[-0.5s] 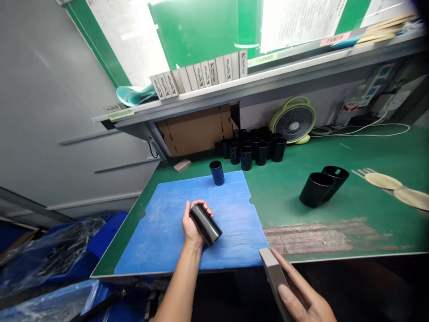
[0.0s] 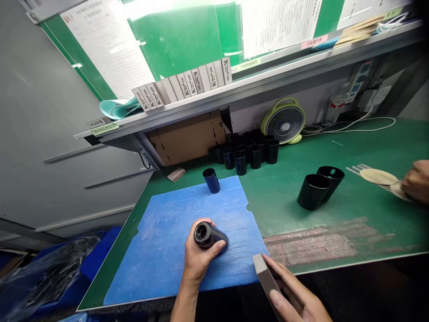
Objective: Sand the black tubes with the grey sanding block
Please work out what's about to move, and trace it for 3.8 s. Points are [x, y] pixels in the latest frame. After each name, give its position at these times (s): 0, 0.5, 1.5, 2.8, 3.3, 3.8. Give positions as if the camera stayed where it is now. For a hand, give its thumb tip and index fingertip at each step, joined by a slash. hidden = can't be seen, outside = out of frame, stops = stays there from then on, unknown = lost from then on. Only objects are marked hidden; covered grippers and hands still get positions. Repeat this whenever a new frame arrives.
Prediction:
black tube: [210, 237] [216, 240] [227, 248] hidden outside outside
grey sanding block: [247, 265] [218, 241] [275, 229] hidden hidden [217, 227]

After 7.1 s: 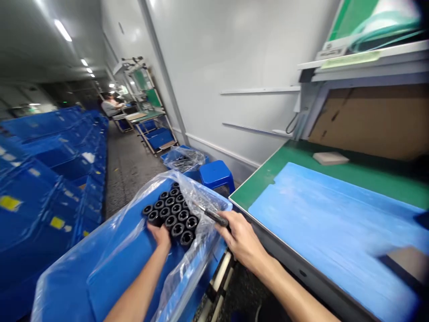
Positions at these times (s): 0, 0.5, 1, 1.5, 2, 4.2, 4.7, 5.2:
grey sanding block: [409, 268] [409, 268] [409, 268] outside outside outside outside outside
black tube: hidden outside outside [375, 236] outside hidden [427, 272] outside

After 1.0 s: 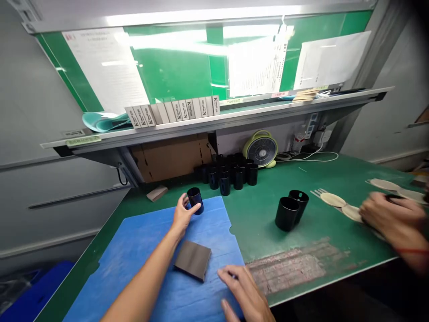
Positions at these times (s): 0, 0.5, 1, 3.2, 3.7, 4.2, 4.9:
grey sanding block: [193, 259] [207, 246] [239, 235] [198, 220] [208, 231] [212, 248] [221, 255]
black tube: [196, 200] [169, 256] [203, 262] hidden [204, 244] [201, 240] [199, 238]
left hand: [202, 202]/[190, 193] [172, 258]/[167, 246] [205, 276]/[192, 257] unknown
right hand: [229, 297]/[213, 274] [209, 257]/[206, 232] [242, 229]/[229, 225] [190, 234]/[184, 214] [194, 235]/[192, 215] [203, 248]/[198, 227] [211, 265]/[210, 238]

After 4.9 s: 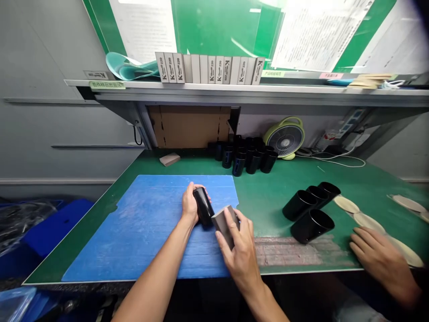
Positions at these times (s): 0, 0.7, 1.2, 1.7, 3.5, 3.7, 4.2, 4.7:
grey sanding block: [226, 225] [215, 230] [210, 217] [198, 173] [198, 186] [213, 226] [198, 182] [211, 223]
black tube: [204, 207] [206, 209] [202, 204] hidden [194, 210] [204, 206] stops
right hand: [220, 231]/[224, 208] [205, 217]/[203, 199] [204, 217]/[202, 199] [199, 185]/[201, 170] [201, 213]/[199, 196] [203, 217]/[201, 198] [201, 211]/[197, 194] [203, 214]/[198, 196]

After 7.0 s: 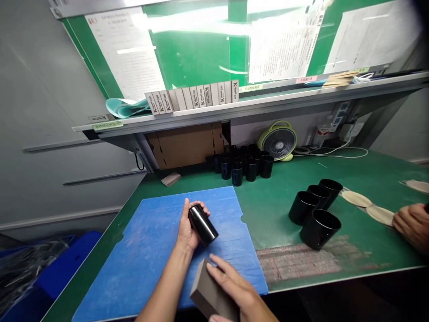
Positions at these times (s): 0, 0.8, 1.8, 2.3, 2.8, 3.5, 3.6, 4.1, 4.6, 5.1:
grey sanding block: [213, 293] [208, 240] [188, 209] [194, 217] [195, 218] [212, 248] [193, 209] [241, 222] [211, 245] [236, 211]
black tube: [203, 224] [197, 224] [194, 228] [192, 230] [193, 224] [202, 226] [192, 226] [200, 223] stops
right hand: [212, 319]/[207, 263] [209, 250]/[202, 225] [196, 236]/[190, 216] [196, 234]/[192, 213] [195, 233]/[190, 212] [201, 233]/[195, 213] [195, 224]/[192, 205] [238, 232]/[249, 207] [202, 237]/[198, 217] [232, 207]/[233, 192]

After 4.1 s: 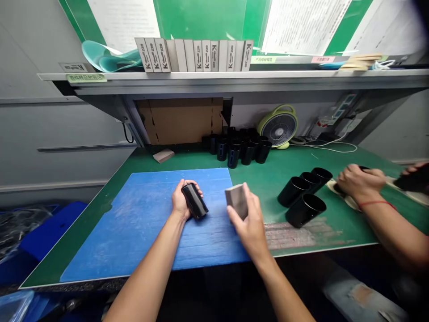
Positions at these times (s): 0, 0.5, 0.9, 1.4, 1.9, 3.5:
grey sanding block: [237, 202] [205, 220] [233, 191] [231, 224] [204, 214] [215, 218]
black tube: [194, 200] [195, 203] [193, 203] [196, 212] [195, 206] [203, 213]
left hand: [186, 180]/[195, 185] [184, 180]/[192, 184] [183, 179]/[192, 183] [187, 182]/[204, 195] [190, 185]/[201, 195] [200, 188]/[210, 200]
right hand: [233, 211]/[247, 188] [197, 213]/[194, 194] [231, 187]/[232, 173] [230, 232]/[234, 208] [197, 210]/[198, 187] [212, 223]/[213, 197]

